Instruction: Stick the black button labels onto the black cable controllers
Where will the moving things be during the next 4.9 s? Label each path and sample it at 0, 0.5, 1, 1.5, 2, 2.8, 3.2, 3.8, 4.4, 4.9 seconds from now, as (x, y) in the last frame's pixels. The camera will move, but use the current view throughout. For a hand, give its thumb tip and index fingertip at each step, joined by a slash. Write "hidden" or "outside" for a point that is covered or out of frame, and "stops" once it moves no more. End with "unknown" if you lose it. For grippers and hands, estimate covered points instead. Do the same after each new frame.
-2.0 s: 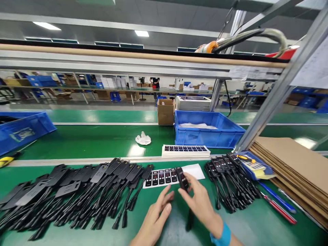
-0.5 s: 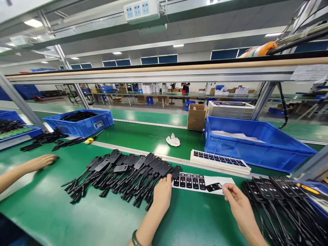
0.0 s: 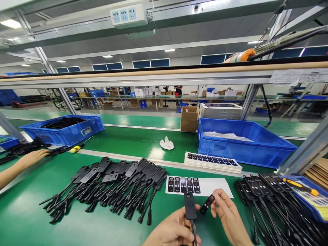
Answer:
black cable controller: (190, 206) (197, 218) (198, 220) (198, 220) (199, 220) (195, 216) (193, 212) (210, 189) hidden hidden
black button label: (207, 204) (202, 217) (199, 219) (199, 218) (200, 219) (195, 214) (193, 211) (210, 189) hidden hidden
left hand: (193, 244)/(198, 210) (206, 241)/(203, 213) (206, 242)/(204, 213) (204, 240)/(204, 213) (205, 240)/(204, 210) (194, 209)/(202, 212) (195, 207)/(197, 205) (188, 203)/(192, 197) (179, 210)/(180, 195) (181, 211)/(182, 196)
right hand: (215, 194)/(213, 199) (202, 202)/(203, 208) (199, 204)/(201, 210) (199, 204)/(201, 210) (199, 205)/(202, 210) (194, 215)/(195, 201) (196, 210)/(191, 198) (214, 198)/(210, 185) (224, 182)/(220, 179) (201, 177)/(202, 180)

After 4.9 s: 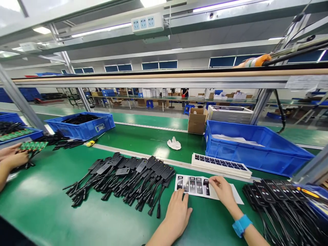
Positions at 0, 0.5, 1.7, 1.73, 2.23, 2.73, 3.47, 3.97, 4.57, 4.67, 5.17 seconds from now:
black cable controller: hidden hidden (207, 212) (207, 211) (208, 211) (209, 212) (200, 206) (198, 207) (265, 190) (261, 186) hidden
black button label: (206, 186) (208, 195) (208, 211) (208, 211) (209, 211) (211, 213) (200, 206) (198, 206) (266, 189) (262, 186) hidden
left hand: (189, 209)/(189, 194) (165, 179)/(162, 172) (213, 227)/(208, 214) (213, 227)/(208, 214) (213, 221)/(208, 214) (214, 223)/(208, 216) (198, 202)/(200, 203) unknown
right hand: (210, 178)/(210, 181) (217, 192)/(216, 194) (210, 199)/(212, 205) (210, 199)/(212, 205) (209, 199)/(211, 205) (209, 200)/(213, 206) (198, 220)/(196, 195) (200, 209)/(195, 197) (268, 193)/(269, 189) (263, 191)/(263, 185) (201, 178)/(198, 179)

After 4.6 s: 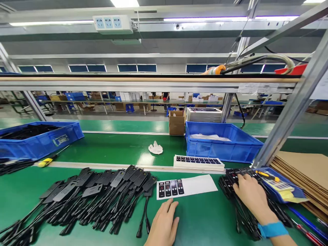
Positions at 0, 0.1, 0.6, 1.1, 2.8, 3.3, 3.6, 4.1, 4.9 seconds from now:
black cable controller: hidden hidden hidden hidden (174, 207) (186, 215) stops
black button label: (180, 187) (180, 187) (180, 187) (187, 186) (189, 208) (187, 213) (187, 211) (187, 214) (188, 215)
left hand: (177, 217)/(180, 203) (176, 217)/(178, 203) (172, 216)/(173, 202) (169, 212)/(172, 205) (181, 215)/(177, 205) (192, 234)/(189, 207) (192, 233)/(189, 207) (194, 228)/(191, 208) (194, 231)/(191, 209)
right hand: (237, 182)/(238, 178) (233, 181)/(233, 176) (182, 180)/(180, 181) (190, 179)/(190, 181) (192, 197)/(193, 203) (187, 201)/(189, 205) (187, 201)/(190, 205) (187, 201)/(190, 206) (187, 203)/(191, 197)

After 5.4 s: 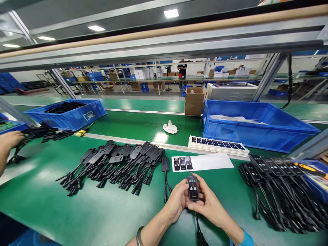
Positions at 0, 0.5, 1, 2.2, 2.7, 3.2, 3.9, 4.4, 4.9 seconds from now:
black cable controller: (193, 188) (193, 184) (258, 162) hidden hidden hidden hidden hidden hidden
black cable controller: (166, 164) (166, 164) (166, 164) (166, 164) (166, 157) (175, 165) (198, 192) (199, 194) (200, 194)
black button label: (193, 188) (193, 184) (257, 161) hidden hidden hidden hidden hidden hidden
black button label: (189, 163) (189, 163) (189, 163) (188, 165) (197, 178) (200, 182) (202, 192) stops
left hand: (192, 185)/(196, 184) (194, 184)/(195, 178) (187, 185)/(188, 174) (182, 187)/(180, 170) (163, 167)/(162, 161) (180, 182)/(180, 171) (203, 211)/(202, 188) (204, 212)/(204, 189) (206, 208)/(205, 189)
right hand: (190, 201)/(192, 175) (194, 191)/(192, 174) (260, 165)/(259, 157) (191, 159)/(191, 161) (206, 175)/(204, 178) (211, 176)/(208, 181) (204, 181)/(207, 185) (201, 183)/(204, 187) (201, 183)/(205, 188)

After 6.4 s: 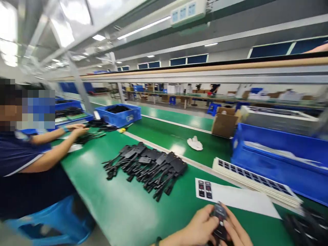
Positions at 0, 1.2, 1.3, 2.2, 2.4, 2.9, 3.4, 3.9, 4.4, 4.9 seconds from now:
black cable controller: (220, 221) (224, 230) (224, 230) (223, 231) (222, 231) (222, 227) (219, 222) (221, 227) (221, 228) (219, 224)
black button label: (220, 221) (225, 230) (224, 229) (223, 230) (223, 231) (222, 226) (219, 221) (221, 227) (221, 227) (220, 224)
left hand: (222, 219)/(222, 217) (232, 229)/(231, 227) (232, 229)/(231, 227) (230, 228)/(231, 227) (230, 228)/(231, 228) (227, 222)/(228, 221) (223, 218)/(223, 214) (223, 225)/(229, 223) (220, 226)/(229, 219) (223, 220)/(228, 219)

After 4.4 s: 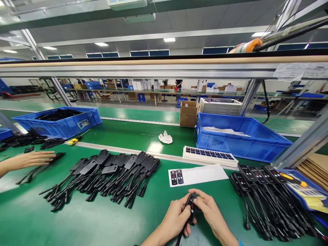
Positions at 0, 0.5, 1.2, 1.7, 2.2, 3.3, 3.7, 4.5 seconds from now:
black cable controller: (191, 207) (189, 204) (250, 170) hidden hidden hidden hidden hidden
black cable controller: hidden hidden hidden hidden hidden (189, 195) (194, 199) (195, 201)
black button label: (191, 206) (190, 204) (249, 169) hidden hidden hidden hidden hidden
black button label: (180, 176) (180, 176) (180, 176) (180, 176) (180, 179) (198, 198) (195, 200) (196, 201)
left hand: (190, 205)/(197, 196) (191, 200)/(196, 197) (180, 196)/(181, 183) (176, 198)/(178, 184) (169, 192)/(175, 179) (194, 205)/(194, 198) (199, 214)/(197, 200) (200, 212)/(198, 200)
right hand: (192, 198)/(188, 193) (194, 198)/(190, 186) (251, 171)/(248, 165) (206, 170)/(202, 168) (186, 172)/(185, 175) (201, 187)/(202, 193) (195, 189)/(197, 194) (195, 189)/(198, 194)

